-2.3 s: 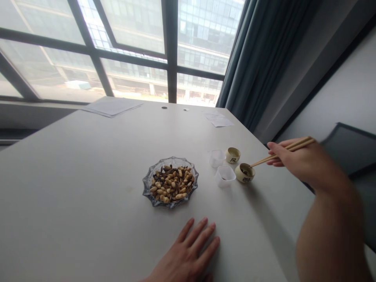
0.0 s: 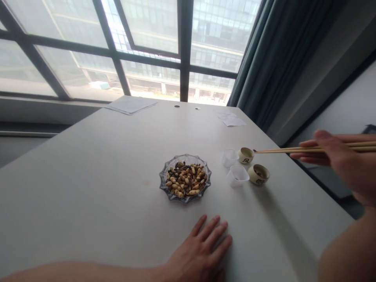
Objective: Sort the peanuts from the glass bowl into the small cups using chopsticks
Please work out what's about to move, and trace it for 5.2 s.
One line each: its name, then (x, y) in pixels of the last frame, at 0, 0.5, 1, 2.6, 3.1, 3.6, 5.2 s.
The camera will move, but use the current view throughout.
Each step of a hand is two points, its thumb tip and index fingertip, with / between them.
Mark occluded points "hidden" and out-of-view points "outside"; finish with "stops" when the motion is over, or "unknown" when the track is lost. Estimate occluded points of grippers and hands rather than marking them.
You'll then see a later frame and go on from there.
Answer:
pair of wooden chopsticks: (320, 149) (290, 153) hidden (241, 160) (291, 156) (293, 147) (217, 167)
right hand: (310, 131)/(307, 142) (273, 145)/(276, 153) unknown

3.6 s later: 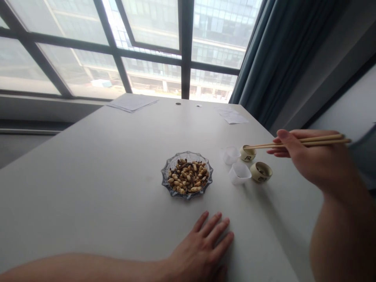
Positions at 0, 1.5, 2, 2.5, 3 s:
pair of wooden chopsticks: (297, 143) (219, 164) (335, 144) (300, 150) (219, 165)
left hand: (228, 269)/(233, 237) (231, 271)/(232, 237) (225, 267)/(235, 238) (209, 262)/(233, 236) (231, 272)/(234, 238)
right hand: (272, 133)/(273, 141) (210, 154)/(207, 160) (333, 128)/(327, 138) (280, 142)/(288, 146) (214, 157)/(209, 163)

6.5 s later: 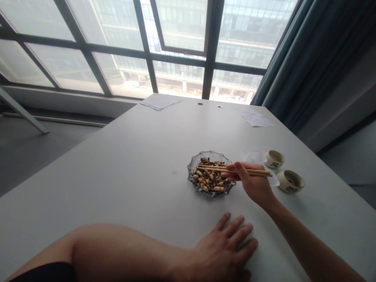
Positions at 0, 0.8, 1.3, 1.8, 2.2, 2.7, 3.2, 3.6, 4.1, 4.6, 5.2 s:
pair of wooden chopsticks: (235, 170) (312, 165) (372, 228) (367, 228) outside (294, 212) (234, 183) (232, 186) (239, 186) outside (353, 230)
left hand: (255, 276)/(257, 243) (253, 274)/(257, 243) (233, 261)/(257, 243) (238, 264)/(259, 244) (237, 264)/(259, 244) (255, 276)/(259, 244) (256, 278)/(260, 245) (255, 278)/(258, 245) (255, 278)/(259, 245) (238, 265)/(258, 244) (253, 274)/(260, 244)
right hand: (232, 163)/(228, 169) (326, 151)/(301, 159) outside/(355, 213) outside/(356, 216) outside (299, 201)/(282, 199) (239, 172)/(231, 178) (232, 174)/(228, 180) (243, 175)/(235, 180) outside/(366, 222) (357, 218)/(332, 213)

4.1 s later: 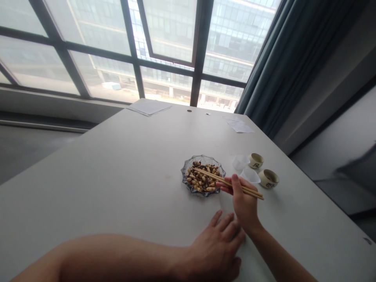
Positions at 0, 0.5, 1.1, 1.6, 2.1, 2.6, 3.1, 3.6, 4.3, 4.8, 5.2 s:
pair of wooden chopsticks: (229, 183) (332, 213) (310, 208) (231, 188) (234, 188) (309, 201) (330, 217) (254, 195) (227, 189) (225, 188) (229, 187)
left hand: (246, 263)/(247, 234) (231, 257)/(247, 234) (244, 261)/(248, 234) stops
right hand: (232, 174)/(226, 179) (337, 203)/(319, 203) (311, 199)/(298, 198) (232, 180)/(226, 185) (237, 178)/(230, 185) (313, 189)/(298, 192) (336, 207)/(320, 208) (256, 188)/(247, 190) (226, 180)/(216, 183) (224, 180)/(217, 184) (227, 177)/(221, 181)

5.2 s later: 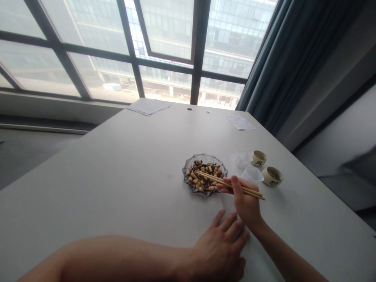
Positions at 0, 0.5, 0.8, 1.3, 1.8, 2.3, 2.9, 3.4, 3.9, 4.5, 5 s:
pair of wooden chopsticks: (231, 186) (226, 182) (224, 181) (225, 180) (239, 179) (331, 206) (322, 213) (241, 192) (242, 187) (302, 201) (227, 186)
right hand: (229, 176)/(223, 180) (227, 175)/(221, 179) (225, 173)/(219, 177) (228, 172)/(222, 176) (244, 172)/(237, 174) (337, 198)/(320, 197) (310, 208)/(304, 204) (243, 186)/(234, 189) (245, 178)/(236, 182) (298, 190)/(287, 190) (226, 181)/(221, 184)

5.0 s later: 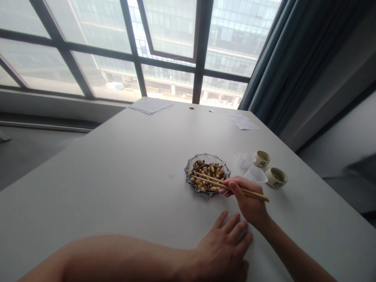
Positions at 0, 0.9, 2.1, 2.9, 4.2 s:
pair of wooden chopsticks: (230, 187) (301, 196) (237, 188) (224, 184) (342, 219)
right hand: (229, 182)/(224, 185) (309, 186)/(292, 187) (235, 181)/(230, 184) (218, 177)/(212, 182) (345, 208)/(328, 207)

